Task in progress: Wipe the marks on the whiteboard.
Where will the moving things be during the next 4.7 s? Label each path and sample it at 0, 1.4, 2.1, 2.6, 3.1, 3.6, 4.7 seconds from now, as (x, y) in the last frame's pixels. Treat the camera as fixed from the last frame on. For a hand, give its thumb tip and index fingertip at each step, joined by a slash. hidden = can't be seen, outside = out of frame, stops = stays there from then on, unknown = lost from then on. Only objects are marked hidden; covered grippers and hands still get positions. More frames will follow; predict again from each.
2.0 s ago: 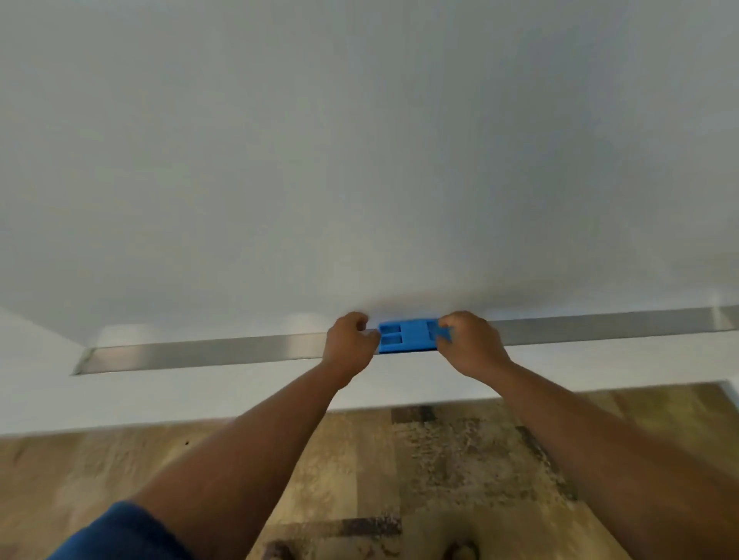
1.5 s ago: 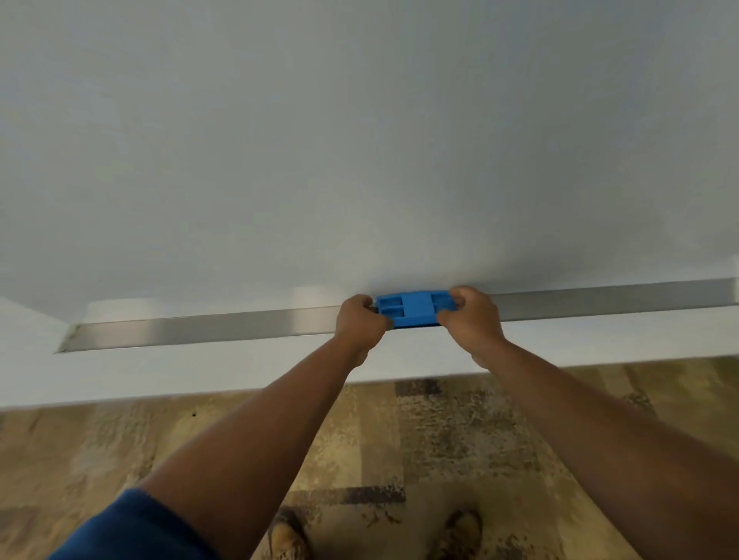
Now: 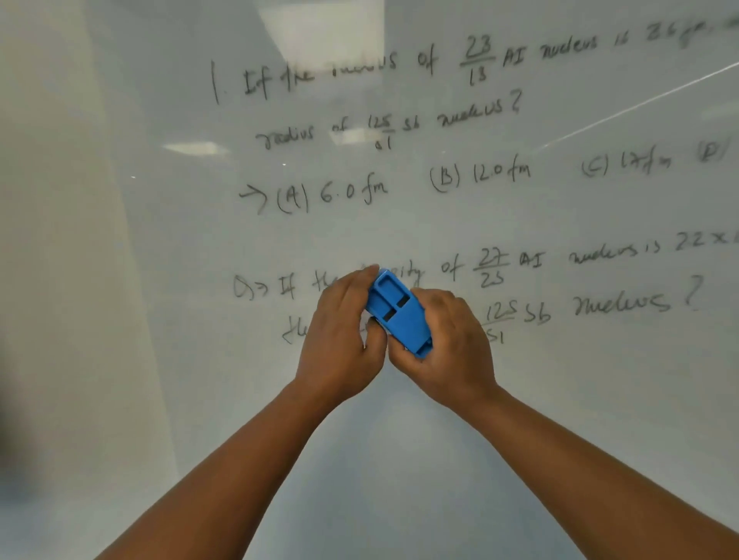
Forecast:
blue whiteboard eraser: (401, 314) (180, 85) (177, 74) (284, 15) (287, 37) outside (489, 6)
left hand: (374, 321)/(374, 269) (187, 125)/(153, 68) (188, 127)/(145, 67) (203, 103)/(199, 68) (237, 54)/(242, 30) (282, 23)/outside outside
right hand: (391, 337)/(413, 295) (232, 114)/(214, 79) (216, 98)/(209, 70) (309, 33)/outside (315, 65)/(314, 28) outside (473, 34)/outside

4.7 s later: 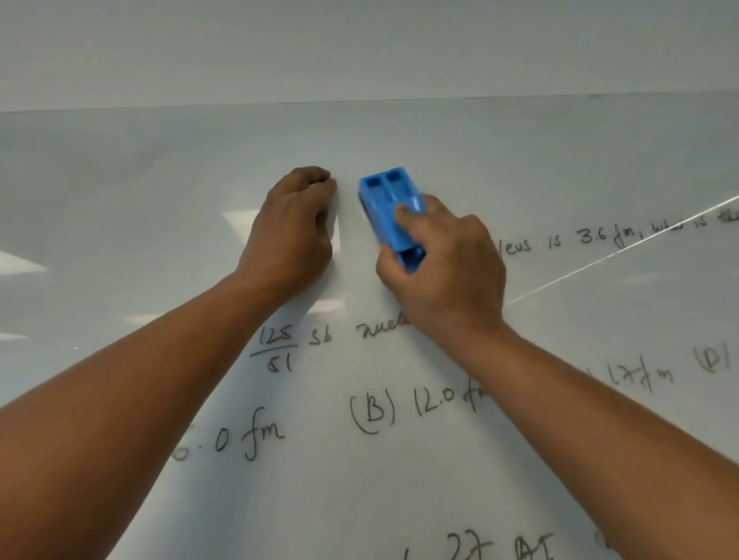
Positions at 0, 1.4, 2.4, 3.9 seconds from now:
blue whiteboard eraser: (397, 219) (604, 190) outside (559, 213)
left hand: (317, 207)/(331, 185) (438, 203)/(447, 191) (560, 205)/(570, 185) (462, 216)/(474, 191)
right hand: (390, 244)/(399, 211) (590, 204)/(607, 177) (734, 192)/outside (548, 233)/(567, 195)

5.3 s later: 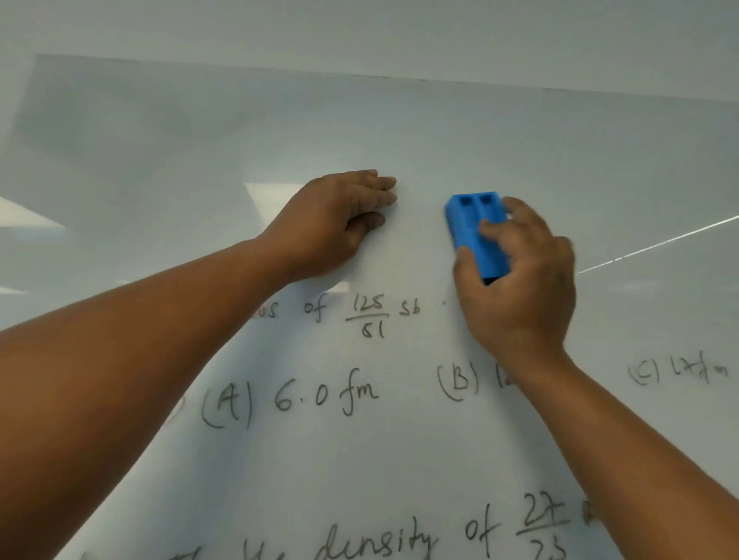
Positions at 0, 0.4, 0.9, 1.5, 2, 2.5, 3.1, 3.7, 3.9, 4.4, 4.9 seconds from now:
blue whiteboard eraser: (480, 239) (450, 243) (343, 259) (343, 245) (243, 236) (155, 265) (224, 298) (133, 340) (174, 375) (309, 354) (378, 318)
left hand: (373, 214)/(390, 188) (325, 213)/(350, 196) (269, 218)/(297, 201) (176, 227)/(223, 200) (119, 241)/(152, 197) (121, 255)/(146, 211) (104, 271)/(135, 232) (102, 286)/(132, 244) (96, 322)/(128, 278) (122, 341)/(169, 291) (223, 350)/(269, 293)
right hand: (463, 253)/(479, 228) (436, 254)/(452, 232) (335, 276)/(343, 252) (328, 256)/(346, 232) (223, 250)/(244, 228) (135, 289)/(155, 261) (196, 294)/(230, 276) (105, 354)/(134, 331) (156, 395)/(174, 366) (290, 359)/(311, 332) (355, 332)/(376, 301)

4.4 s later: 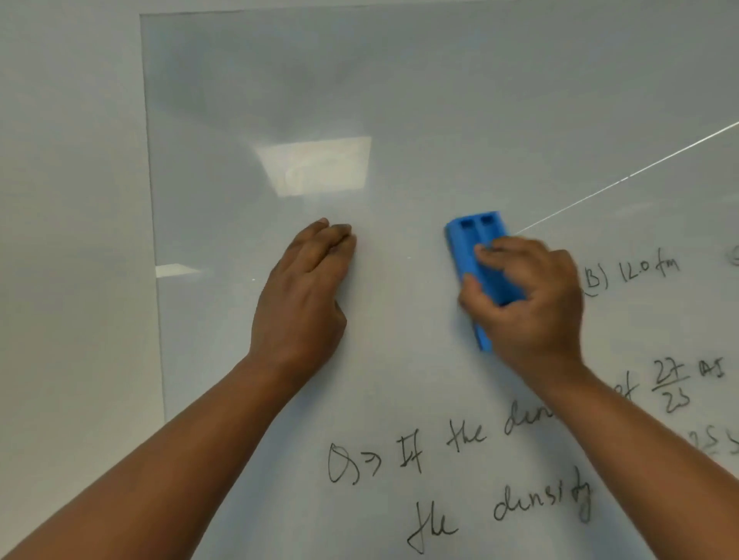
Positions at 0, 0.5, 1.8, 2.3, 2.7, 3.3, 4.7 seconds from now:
blue whiteboard eraser: (484, 269) (531, 233) (639, 232) (660, 248) (721, 238) outside outside
left hand: (309, 283)/(338, 234) (392, 280)/(425, 226) (554, 253)/(576, 196) (552, 256)/(570, 202) (586, 254)/(605, 201) (711, 230)/(704, 185) outside
right hand: (471, 274)/(477, 252) (512, 247)/(526, 219) (632, 258)/(641, 236) (657, 271)/(661, 247) (716, 260)/(720, 236) outside outside

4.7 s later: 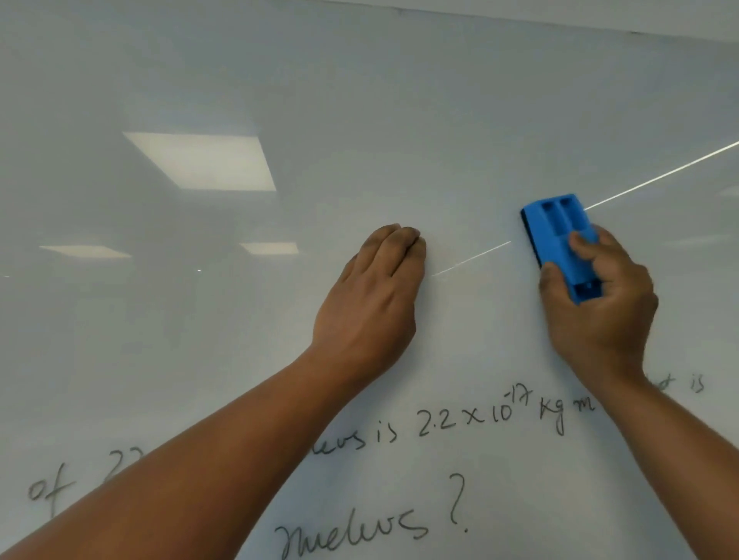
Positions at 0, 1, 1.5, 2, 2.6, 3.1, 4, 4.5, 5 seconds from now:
blue whiteboard eraser: (563, 248) (427, 267) (345, 266) (73, 285) outside outside outside outside outside
left hand: (391, 283)/(409, 239) (389, 281)/(375, 241) (313, 291)/(296, 238) (13, 309)/(25, 254) outside outside outside outside outside
right hand: (549, 267)/(570, 240) (416, 293)/(431, 265) (329, 293)/(349, 260) (64, 315)/(80, 281) outside outside outside outside outside

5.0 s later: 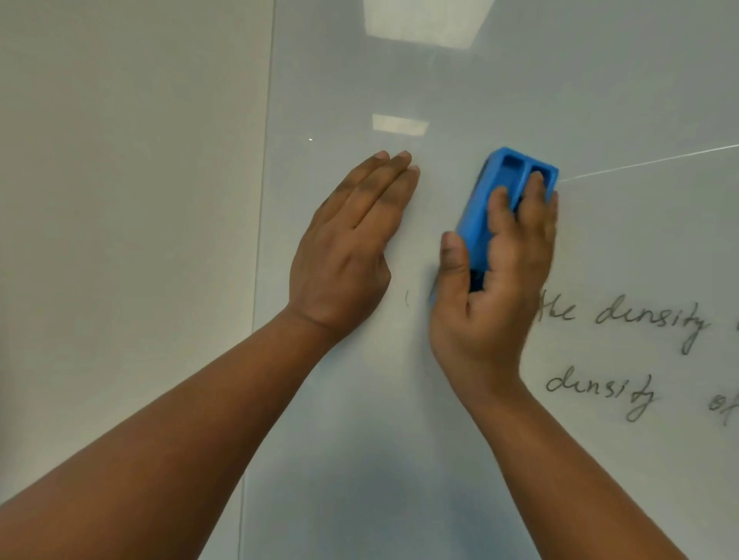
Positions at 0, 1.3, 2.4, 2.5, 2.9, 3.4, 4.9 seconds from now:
blue whiteboard eraser: (503, 219) (568, 235) outside (719, 256) outside outside outside
left hand: (370, 213)/(396, 162) (437, 241)/(459, 204) (624, 218)/(641, 200) (642, 215)/(657, 199) (710, 222)/(734, 197) outside outside
right hand: (453, 235)/(497, 195) (532, 250)/(566, 204) outside (688, 271)/(725, 224) outside outside outside

